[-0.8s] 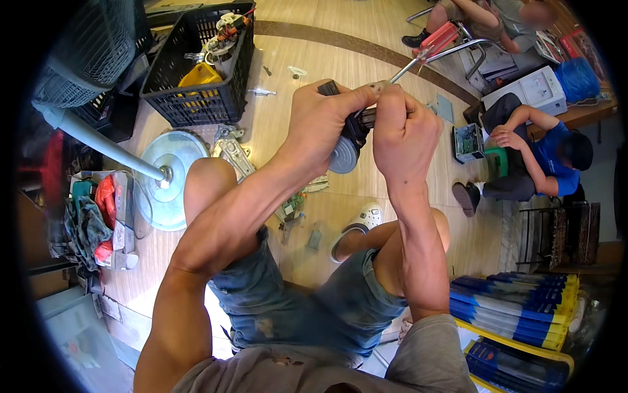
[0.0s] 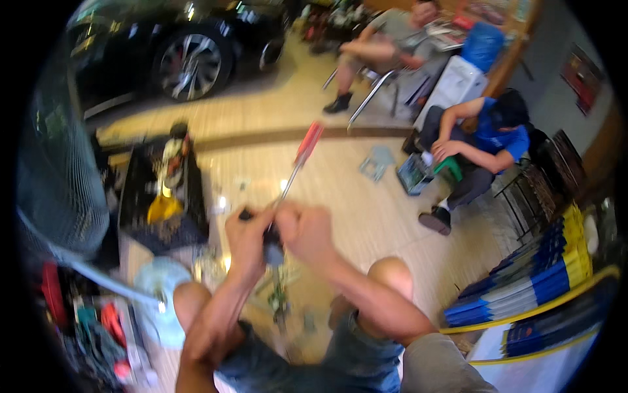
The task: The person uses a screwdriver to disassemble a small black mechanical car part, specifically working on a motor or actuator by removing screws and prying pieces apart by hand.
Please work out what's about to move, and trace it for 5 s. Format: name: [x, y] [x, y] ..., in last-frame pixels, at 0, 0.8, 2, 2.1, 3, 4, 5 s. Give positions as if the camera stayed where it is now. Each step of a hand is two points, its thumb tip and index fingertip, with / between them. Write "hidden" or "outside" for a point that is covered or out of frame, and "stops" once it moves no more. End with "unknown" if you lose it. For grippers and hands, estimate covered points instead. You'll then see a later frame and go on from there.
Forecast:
red-handled screwdriver: [297, 166] [291, 179] [334, 201] [338, 208] [339, 250] [299, 211] [282, 211]
black motor with round gear housing: [269, 238] [257, 246] [284, 264] [284, 267] [291, 272] [267, 258] [257, 256]
left hand: [273, 206]/[266, 216] [259, 213]/[254, 226] [250, 202]/[283, 245] [251, 205]/[284, 249] [263, 208]/[298, 259] [247, 211]/[271, 240] [236, 207]/[261, 223]
right hand: [280, 207]/[280, 217] [262, 222]/[277, 233] [340, 156]/[324, 187] [352, 160]/[328, 192] [365, 200]/[330, 225] [276, 202]/[277, 216] [257, 219]/[260, 199]

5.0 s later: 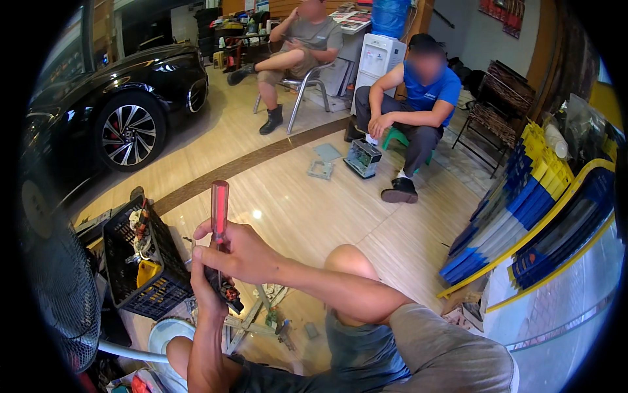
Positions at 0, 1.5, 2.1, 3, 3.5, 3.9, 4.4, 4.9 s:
red-handled screwdriver: [220, 239] [225, 249] [224, 274] [241, 202] [256, 187] [246, 199] [236, 211] [228, 224]
black motor with round gear housing: [224, 286] [231, 284] [234, 302] [250, 284] [244, 264] [246, 274] [240, 280] [241, 292]
left hand: [190, 249]/[218, 256] [203, 244]/[225, 238] [207, 259]/[227, 260] [231, 277]/[237, 258] [218, 244]/[246, 247] [218, 246]/[246, 257] [213, 247]/[239, 254] [213, 257]/[235, 259]
right hand: [200, 253]/[200, 236] [209, 256]/[207, 251] [209, 278]/[221, 281] [227, 204]/[228, 221] [240, 185]/[237, 202] [229, 198]/[230, 217] [219, 212]/[223, 229] [214, 226]/[219, 241]

